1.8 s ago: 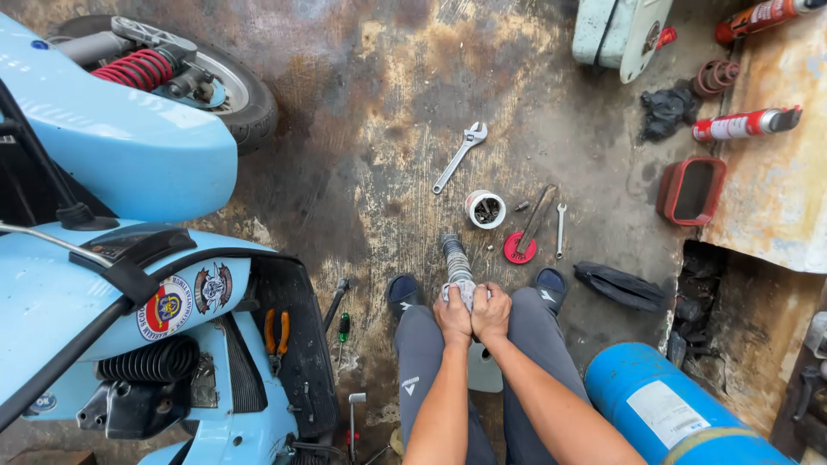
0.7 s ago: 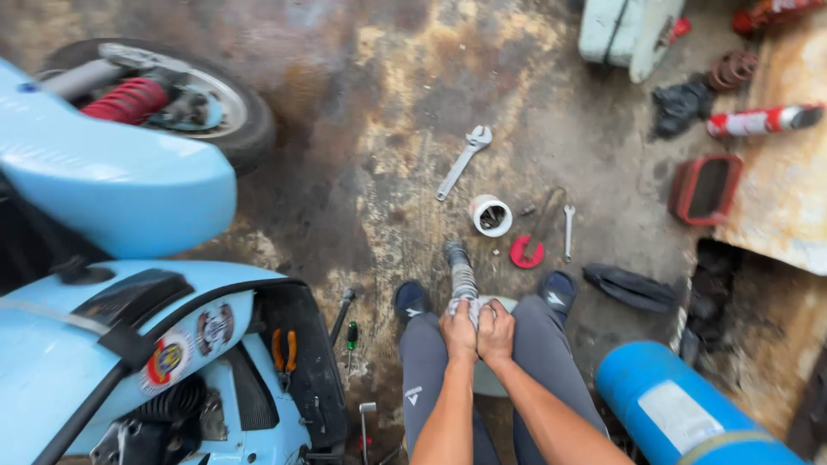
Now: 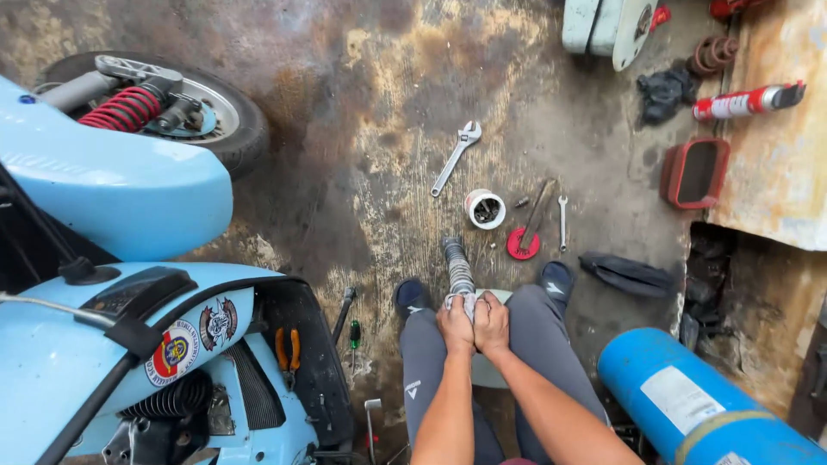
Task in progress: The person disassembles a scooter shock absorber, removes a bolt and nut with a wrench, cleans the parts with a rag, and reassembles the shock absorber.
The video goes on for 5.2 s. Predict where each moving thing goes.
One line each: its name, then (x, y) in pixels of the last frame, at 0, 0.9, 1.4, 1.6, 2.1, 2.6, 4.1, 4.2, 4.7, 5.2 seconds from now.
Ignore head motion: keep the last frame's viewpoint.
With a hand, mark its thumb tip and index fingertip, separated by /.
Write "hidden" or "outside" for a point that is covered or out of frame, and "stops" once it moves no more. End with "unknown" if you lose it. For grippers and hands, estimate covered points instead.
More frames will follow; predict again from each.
coil-spring shock absorber: (459, 273) (455, 282) (467, 273) (459, 257) (459, 271) (455, 267) (451, 231) (446, 264) (431, 289) (447, 337)
dirty grey rag: (461, 302) (460, 315) (468, 304) (463, 286) (462, 296) (461, 296) (454, 270) (449, 295) (427, 276) (430, 301)
left hand: (461, 298)/(466, 302) (460, 303)/(467, 308) (460, 290)/(467, 293) (454, 292)/(459, 292) (455, 292)/(459, 297) (458, 287)/(465, 290) (449, 277)/(455, 277) (444, 284)/(447, 284) (415, 283)/(405, 254) (409, 310)/(411, 273)
right hand: (483, 302)/(478, 309) (480, 310)/(476, 317) (484, 292)/(477, 303) (481, 292)/(478, 292) (478, 291)/(475, 297) (481, 289)/(478, 293) (470, 272)/(464, 282) (468, 279)/(464, 291) (433, 254)/(430, 260) (436, 277)/(430, 270)

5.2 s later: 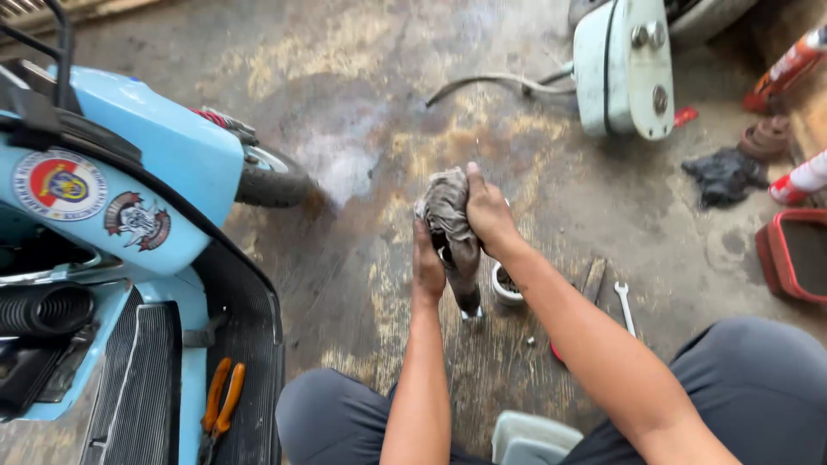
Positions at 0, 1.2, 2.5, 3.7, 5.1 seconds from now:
coil-spring shock absorber: (463, 274) (473, 255) (484, 249) stops
dirty grey rag: (450, 214) (483, 331) (487, 389) stops
black shock mount block: hidden (470, 201) (488, 130) stops
left hand: (424, 213)/(433, 196) (484, 221)/(468, 193) (466, 199)/(478, 191) (467, 207)/(476, 189) (468, 209)/(478, 192)
right hand: (463, 159)/(454, 191) (481, 290)/(489, 291) (470, 280)/(477, 258) stops

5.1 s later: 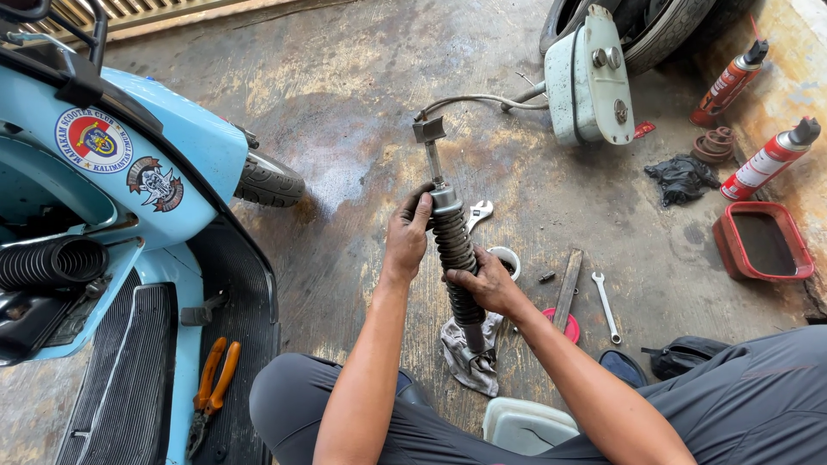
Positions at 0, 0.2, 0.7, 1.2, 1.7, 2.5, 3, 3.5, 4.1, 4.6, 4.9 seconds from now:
coil-spring shock absorber: (452, 243) (452, 244) (450, 245) (449, 247) (446, 263) (443, 265) (451, 275) (463, 279) (472, 278) (475, 281) (479, 281)
black shock mount block: (429, 129) (428, 130) (424, 132) (417, 137) (417, 148) (424, 152) (496, 188) (508, 207) (517, 221) (524, 229) (524, 231)
left hand: (426, 194)/(434, 181) (426, 194)/(433, 183) (422, 197)/(429, 185) (434, 201)/(430, 191) (465, 216)/(437, 207) (467, 218)/(438, 212) (481, 255)/(466, 234) (492, 278)/(475, 255) (499, 287)/(480, 264) stops
right hand: (447, 277)/(450, 263) (446, 276)/(449, 263) (446, 277)/(447, 265) (441, 279)/(447, 267) (434, 291)/(442, 274) (443, 291)/(443, 270) (485, 177)/(504, 193) (501, 196)/(512, 211) (512, 203)/(531, 220) (527, 213)/(531, 221) (533, 215)/(540, 225)

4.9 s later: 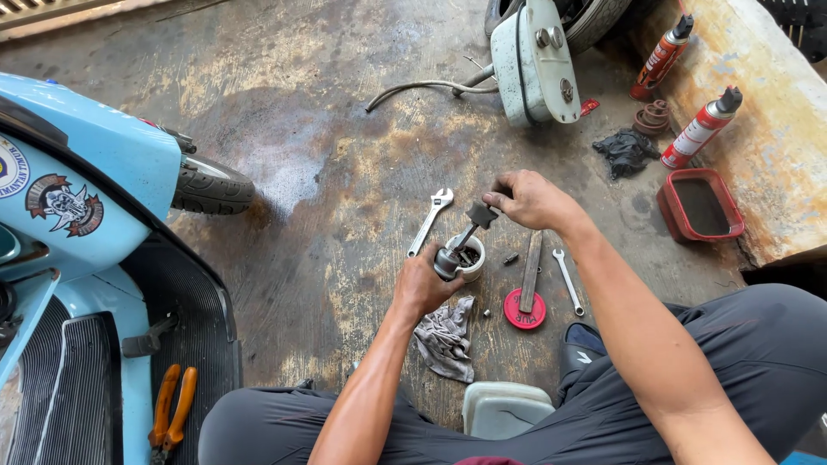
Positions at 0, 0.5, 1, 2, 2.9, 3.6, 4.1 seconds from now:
black shock mount block: (482, 214) (485, 214) (486, 214) (489, 223) (496, 299) stops
small dark nut: hidden hidden hidden hidden hidden (486, 219) (503, 261)
right hand: (489, 198)/(497, 207) (487, 202)/(492, 208) (491, 202)/(494, 209) (498, 217)/(498, 218) (496, 291)/(500, 289) (491, 220)/(487, 218) (500, 258)/(500, 254)

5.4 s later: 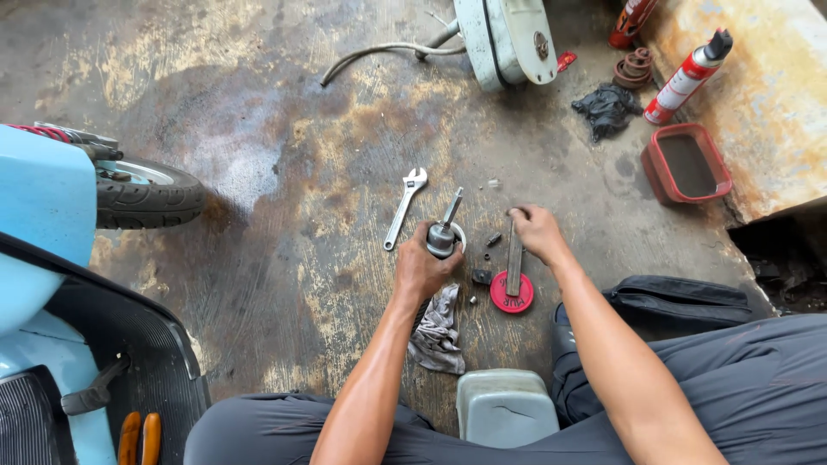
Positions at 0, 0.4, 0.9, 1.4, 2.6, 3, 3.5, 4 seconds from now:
coil-spring shock absorber: (437, 248) (429, 258) (430, 261) (429, 264) (418, 286) (430, 293) (423, 280) (429, 274)
silver combination wrench: hidden (488, 220) (483, 233) (482, 241) (471, 215) (477, 213) (479, 198) (495, 217)
left hand: (462, 250)/(443, 231) (458, 246)/(435, 228) (458, 248)/(434, 232) (451, 253)/(428, 239) (450, 260)/(435, 236) (450, 267)/(440, 247) (455, 238)/(432, 224) (461, 233)/(433, 219)
right hand: (519, 214)/(518, 216) (499, 222)/(504, 227) (492, 235)/(490, 243) (477, 237)/(487, 248) (463, 212)/(472, 210) (471, 209)/(469, 213) (478, 198)/(483, 198) (465, 206)/(475, 207)

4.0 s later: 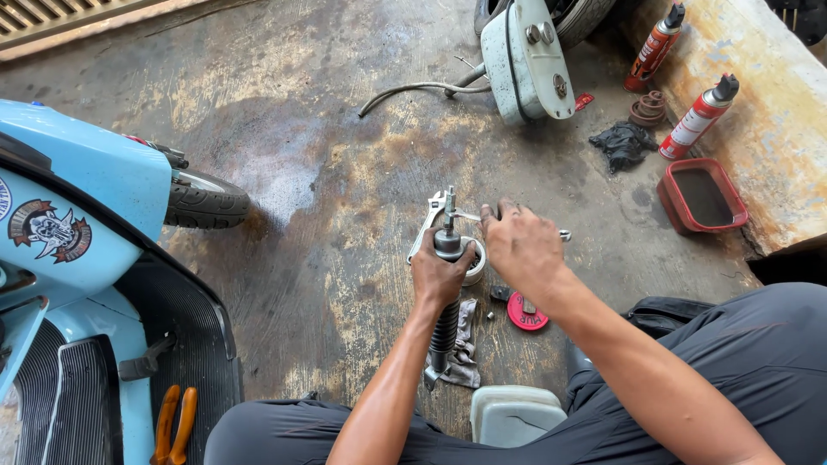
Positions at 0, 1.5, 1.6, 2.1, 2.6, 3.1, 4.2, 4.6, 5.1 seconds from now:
silver combination wrench: (504, 223) (491, 224) (491, 227) (499, 226) (502, 207) (501, 208) (500, 200) stops
left hand: (475, 246)/(451, 234) (471, 249)/(442, 236) (469, 248)/(442, 236) (484, 280)/(474, 255) (491, 271)/(474, 248) stops
right hand: (479, 218)/(488, 220) (495, 227)/(487, 222) (487, 227)/(481, 220) (489, 236)/(493, 231) (465, 218)/(477, 213) (466, 210)/(463, 207) (465, 214)/(477, 209) stops

